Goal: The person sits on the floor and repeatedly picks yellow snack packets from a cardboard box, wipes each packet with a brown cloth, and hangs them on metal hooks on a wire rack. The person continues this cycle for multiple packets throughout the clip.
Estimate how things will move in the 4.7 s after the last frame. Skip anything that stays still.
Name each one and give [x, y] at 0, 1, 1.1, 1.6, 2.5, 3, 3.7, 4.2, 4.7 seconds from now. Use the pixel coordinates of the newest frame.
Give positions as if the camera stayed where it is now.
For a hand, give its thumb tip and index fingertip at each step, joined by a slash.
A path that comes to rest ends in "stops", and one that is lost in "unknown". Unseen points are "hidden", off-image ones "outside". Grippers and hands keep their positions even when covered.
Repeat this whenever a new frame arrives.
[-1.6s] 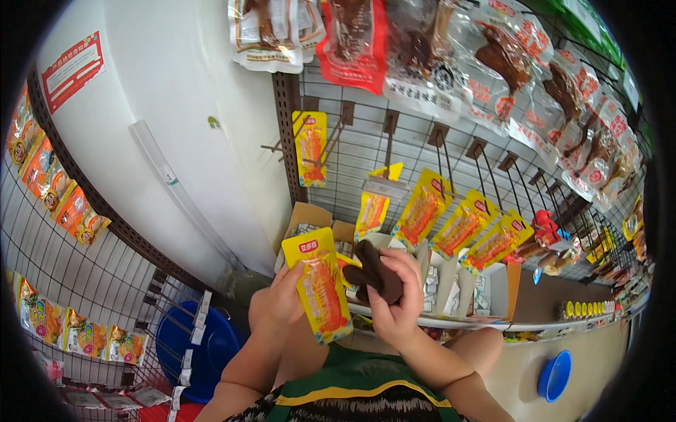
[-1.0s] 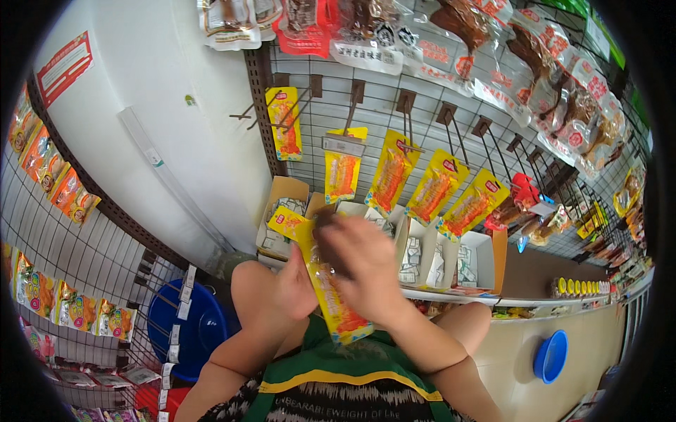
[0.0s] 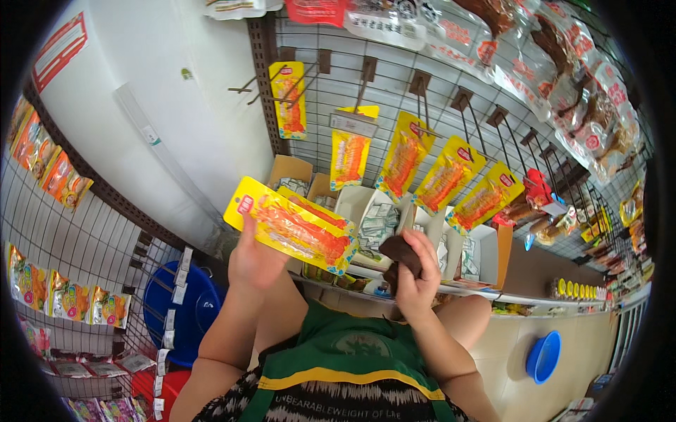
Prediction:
brown cloth: [399, 257] [367, 270] [346, 269] [336, 257] [356, 255] [370, 242] [379, 247] [326, 238] [319, 240]
yellow snack packet: [293, 226] [312, 232] [317, 226] [337, 279] [310, 230] [312, 205] [313, 212] [304, 199] [304, 199]
left hand: [246, 211]/[275, 193] [255, 225]/[292, 206] [287, 221]/[323, 211] [320, 269]/[340, 252] [306, 236]/[307, 228] [299, 210]/[302, 215] [303, 219]/[301, 228] [328, 231]/[333, 222] [301, 255]/[303, 241]
right hand: [401, 265]/[397, 238] [363, 284]/[367, 264] [332, 314]/[314, 298] [331, 254]/[326, 232] [333, 241]/[334, 239] [355, 218]/[361, 219] [368, 224]/[374, 219] [348, 218]/[345, 210] [326, 214]/[327, 221]

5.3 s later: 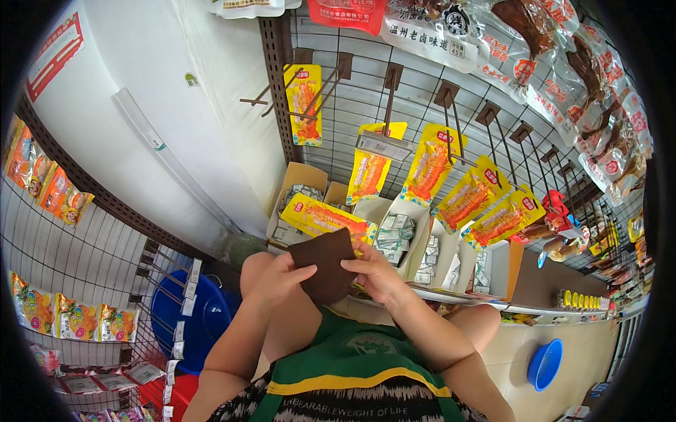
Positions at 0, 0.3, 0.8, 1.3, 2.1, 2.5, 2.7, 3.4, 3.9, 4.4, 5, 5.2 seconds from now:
brown cloth: [324, 266] [331, 255] [302, 253] [280, 180] [282, 168] [261, 189] [253, 190] [274, 206] [313, 220] [322, 230] [278, 212] [293, 227]
yellow snack packet: [304, 104] [304, 104] [304, 104] [304, 104] [303, 116] [292, 167] [285, 174] [295, 223] [310, 199] [329, 186] [312, 179] [315, 180]
left hand: [312, 267]/[317, 249] [306, 263]/[301, 246] [275, 223]/[293, 223] [258, 173]/[277, 156] [258, 163]/[275, 147] [239, 183]/[258, 163] [231, 187]/[253, 163] [270, 190]/[280, 187] [315, 212]/[323, 200] [328, 236]/[333, 226] [275, 205]/[288, 191] [267, 201]/[288, 188]
right hand: [349, 256]/[340, 239] [346, 260]/[343, 236] [317, 224]/[318, 212] [316, 157]/[322, 147] [319, 139]/[325, 137] [323, 175]/[328, 174] [321, 188]/[325, 183] [324, 238]/[328, 234] [342, 213]/[345, 211] [344, 199]/[347, 199] [315, 199]/[323, 191] [319, 200]/[326, 188]

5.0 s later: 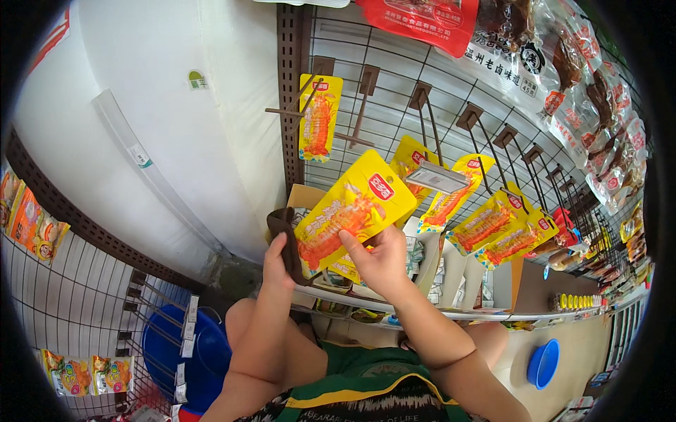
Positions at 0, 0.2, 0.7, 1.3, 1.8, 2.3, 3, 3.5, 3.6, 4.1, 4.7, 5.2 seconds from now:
brown cloth: [287, 243] [306, 259] [308, 259] [286, 244] [318, 249] [300, 248] [300, 285] [255, 242] [270, 239] [276, 232] [283, 230] [286, 226]
yellow snack packet: [351, 214] [356, 216] [349, 227] [323, 241] [339, 229] [344, 201] [337, 290] [359, 257] [349, 251] [335, 244] stops
left hand: [286, 235]/[297, 218] [276, 232]/[298, 215] [290, 236]/[309, 220] [286, 229]/[294, 217] [326, 244]/[326, 230] [313, 258]/[313, 248] [296, 306]/[299, 293] [236, 234]/[268, 211] [235, 218]/[275, 197] [240, 216]/[277, 196] [251, 218]/[276, 201] [252, 217]/[276, 198]
right hand: [344, 232]/[351, 223] [348, 234]/[356, 220] [350, 244]/[353, 234] [350, 297]/[357, 256] [342, 253]/[343, 246] [335, 224]/[335, 214] [346, 279]/[350, 270] [374, 257]/[376, 251] [363, 250]/[365, 243] [345, 241]/[347, 231] [324, 168]/[335, 149] [327, 127]/[332, 126]

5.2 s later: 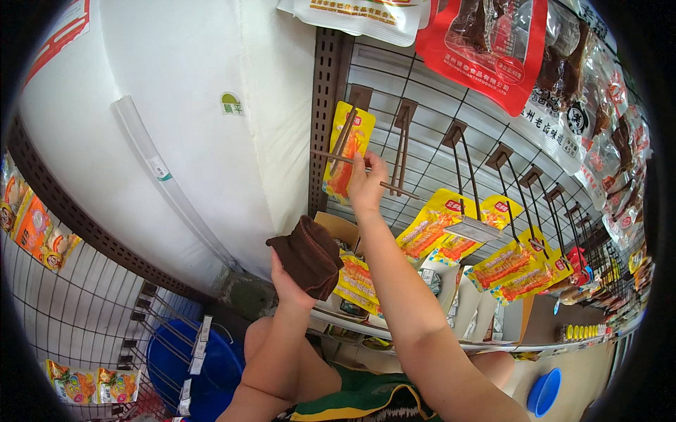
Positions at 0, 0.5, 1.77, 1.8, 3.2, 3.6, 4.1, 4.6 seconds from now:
brown cloth: [307, 256] [279, 255] [312, 270] [312, 270] [325, 278] [322, 275] [372, 288] [383, 363]
yellow snack packet: [348, 153] [336, 229] [344, 295] [344, 295] [355, 299] [358, 301] [404, 337] [427, 403]
left hand: [273, 244]/[299, 226] [243, 245]/[273, 222] [316, 256]/[319, 248] [315, 255]/[318, 247] [313, 251]/[330, 249] [288, 250]/[319, 243] [379, 284]/[375, 277] [379, 347]/[410, 323]
right hand: [354, 157]/[359, 155] [355, 222]/[352, 224] [361, 296]/[362, 292] [360, 296]/[362, 292] [369, 297]/[371, 292] [372, 296]/[374, 293] [404, 325]/[407, 321] [430, 365]/[432, 361]

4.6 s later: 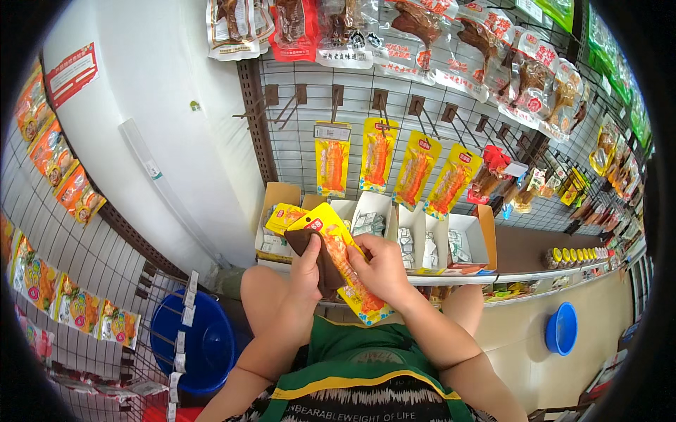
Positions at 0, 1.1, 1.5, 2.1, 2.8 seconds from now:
brown cloth: [317, 256] [334, 293] [374, 279] [330, 262] [293, 247]
yellow snack packet: [341, 263] [382, 235] [385, 216] [301, 235] [299, 220]
left hand: [304, 235]/[332, 222] [308, 263]/[347, 261] [387, 275]/[385, 269] [280, 241]/[307, 228] [283, 233]/[295, 235]
right hand: [351, 248]/[355, 247] [381, 232]/[384, 217] [388, 227]/[395, 219] [313, 259]/[302, 235] [322, 234]/[312, 223]

